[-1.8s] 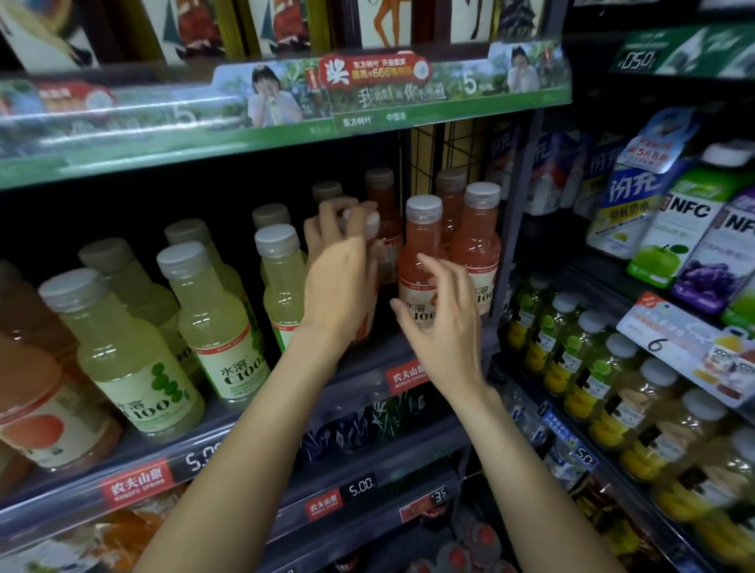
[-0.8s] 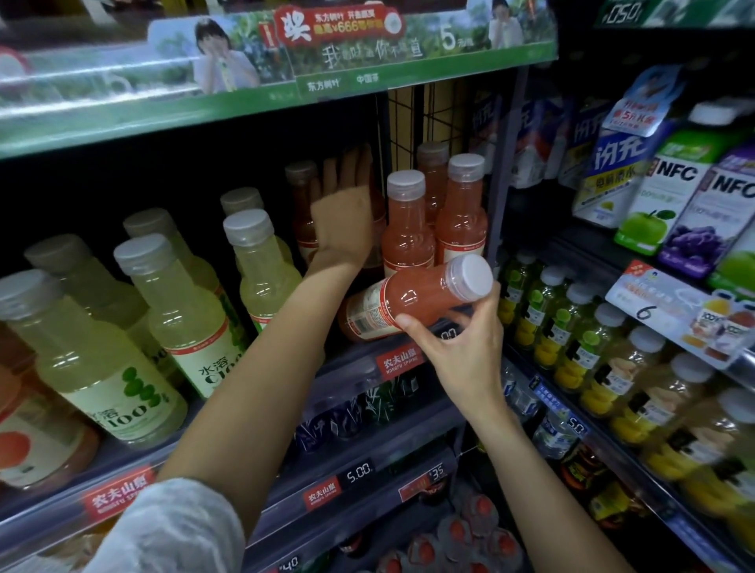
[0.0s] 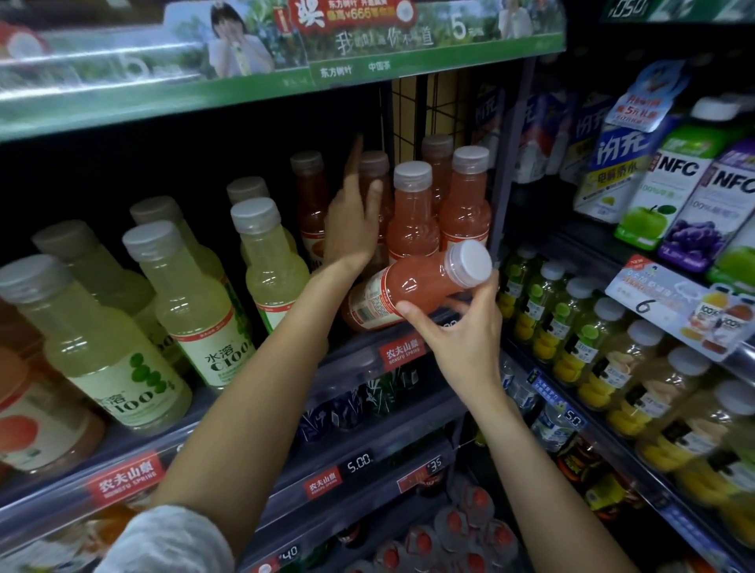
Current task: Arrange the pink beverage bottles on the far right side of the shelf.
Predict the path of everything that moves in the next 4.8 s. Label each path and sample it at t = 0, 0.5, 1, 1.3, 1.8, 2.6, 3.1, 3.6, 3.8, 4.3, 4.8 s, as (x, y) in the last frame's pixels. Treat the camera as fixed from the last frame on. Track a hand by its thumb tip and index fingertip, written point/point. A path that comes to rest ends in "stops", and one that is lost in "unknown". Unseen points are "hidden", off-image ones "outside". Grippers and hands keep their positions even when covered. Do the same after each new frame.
pink-red C100 bottle: (410, 287) (417, 285) (402, 267) (368, 258) (366, 259) (352, 260) (409, 283) (415, 286) (411, 283) (402, 271) (357, 259)
pink-red C100 bottle: (311, 209) (311, 209) (311, 209) (311, 209) (311, 209) (311, 209) (311, 209) (325, 217) (351, 227) (343, 244) (327, 207)
left hand: (378, 181)/(354, 144) (375, 212)/(360, 195) (358, 247)/(359, 219) (396, 291)/(348, 238) (389, 279)/(338, 232) (346, 283)/(323, 217) (353, 217)/(338, 172) (343, 217)/(333, 185) (354, 201)/(340, 168) (351, 187)/(330, 163) (362, 236)/(322, 184)
right hand: (399, 302)/(464, 255) (399, 302)/(464, 258) (380, 276)/(443, 225) (360, 252)/(394, 194) (368, 249)/(381, 198) (333, 255)/(369, 208) (380, 305)/(441, 254) (387, 305)/(446, 257) (383, 302)/(443, 253) (370, 290)/(432, 236) (361, 264)/(367, 211)

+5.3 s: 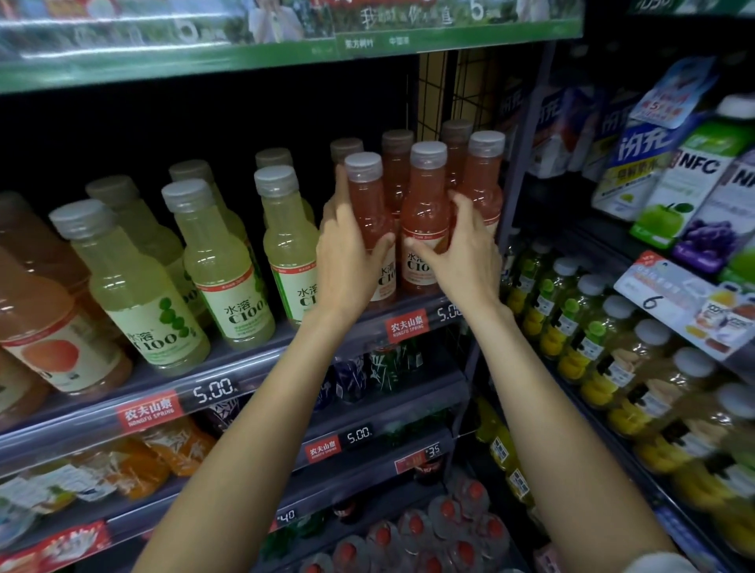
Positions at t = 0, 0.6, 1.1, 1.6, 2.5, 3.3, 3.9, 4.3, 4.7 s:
pink-red C100 bottle: (373, 230) (371, 229) (370, 231) (372, 229) (387, 226) (398, 238) stops
green C100 bottle: (138, 293) (138, 293) (138, 293) (138, 293) (138, 293) (135, 287) (153, 281) (168, 276) (183, 273)
green C100 bottle: (222, 266) (222, 266) (222, 266) (222, 266) (222, 266) (222, 266) (221, 265) (239, 260) (244, 258)
green C100 bottle: (144, 233) (144, 233) (144, 233) (144, 233) (144, 233) (143, 237) (128, 209) (140, 210) (156, 198)
left hand: (388, 233)/(336, 170) (405, 250)/(338, 204) (411, 249)/(340, 204) (411, 248)/(349, 200) (427, 245)/(348, 197) (159, 282)/(76, 248) (170, 272)/(120, 235) (187, 268)/(131, 234) (197, 268)/(149, 232)
right hand: (408, 237)/(451, 193) (417, 234)/(451, 185) (453, 263)/(470, 239) (414, 219)/(428, 181) (422, 224)/(433, 178) (262, 263)/(273, 217) (270, 254)/(270, 207) stops

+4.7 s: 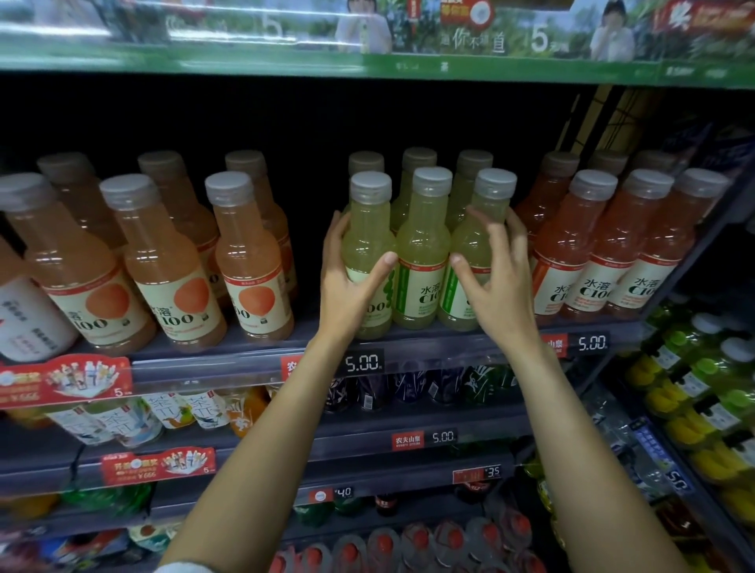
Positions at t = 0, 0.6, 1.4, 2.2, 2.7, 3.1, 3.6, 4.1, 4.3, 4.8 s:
green C100 bottle: (363, 177) (335, 217) stops
green C100 bottle: (407, 198) (406, 171) (406, 171) (406, 171) (406, 171) (406, 171) (406, 171) (406, 171) (406, 171) hidden
orange C100 bottle: (80, 269) (80, 269) (80, 269) (83, 267) (104, 262) (112, 260) (128, 260) (133, 258) (126, 264) (126, 264)
orange C100 bottle: (168, 266) (168, 266) (168, 266) (168, 266) (165, 263) (177, 262) (193, 260) stops
orange C100 bottle: (250, 260) (250, 260) (250, 260) (260, 257) (259, 256) (260, 256) (271, 254) (268, 255) (241, 260) (238, 261)
orange C100 bottle: (88, 207) (88, 207) (88, 207) (77, 183) (84, 181) (101, 184) (116, 184) (122, 193) (121, 219) (121, 219)
orange C100 bottle: (186, 210) (186, 210) (186, 210) (186, 210) (186, 210) (169, 199) (176, 201) (165, 202) (156, 191) (156, 191)
left hand: (395, 249)/(351, 207) (387, 243)/(347, 203) (279, 277)/(268, 243) (41, 254)/(41, 219) (124, 274)/(69, 213) (152, 291)/(83, 221) (174, 291)/(100, 220) (170, 290)/(95, 235) (111, 341)/(73, 276) outside
right hand: (452, 252)/(468, 208) (426, 201)/(434, 160) (424, 220)/(426, 191) (216, 282)/(268, 228) (220, 287)/(264, 232) (209, 288)/(265, 234) (230, 281)/(278, 232) (232, 292)/(279, 241) (204, 318)/(216, 278) outside/(2, 275)

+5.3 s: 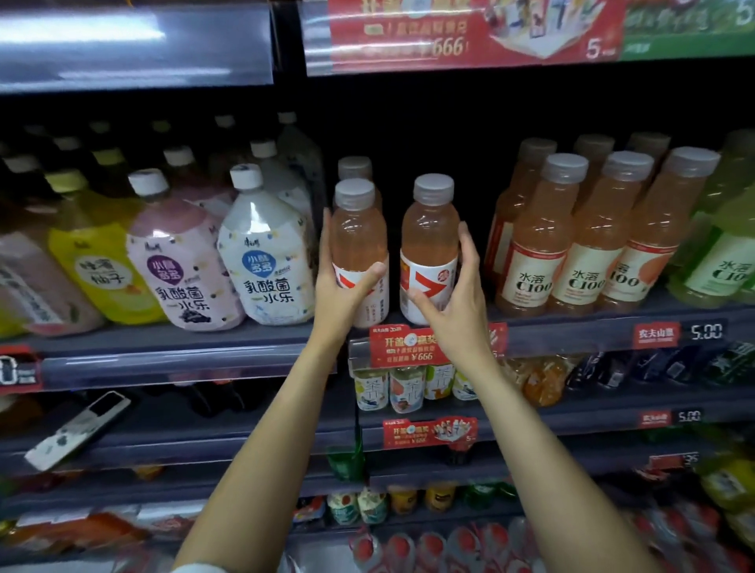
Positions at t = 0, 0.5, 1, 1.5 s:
peach vitamin water bottle with white label: (359, 252) (375, 251) (383, 252) (382, 252)
left hand: (387, 264)/(336, 225) (402, 263)/(354, 224) (409, 263)/(359, 225) (412, 265)/(357, 219)

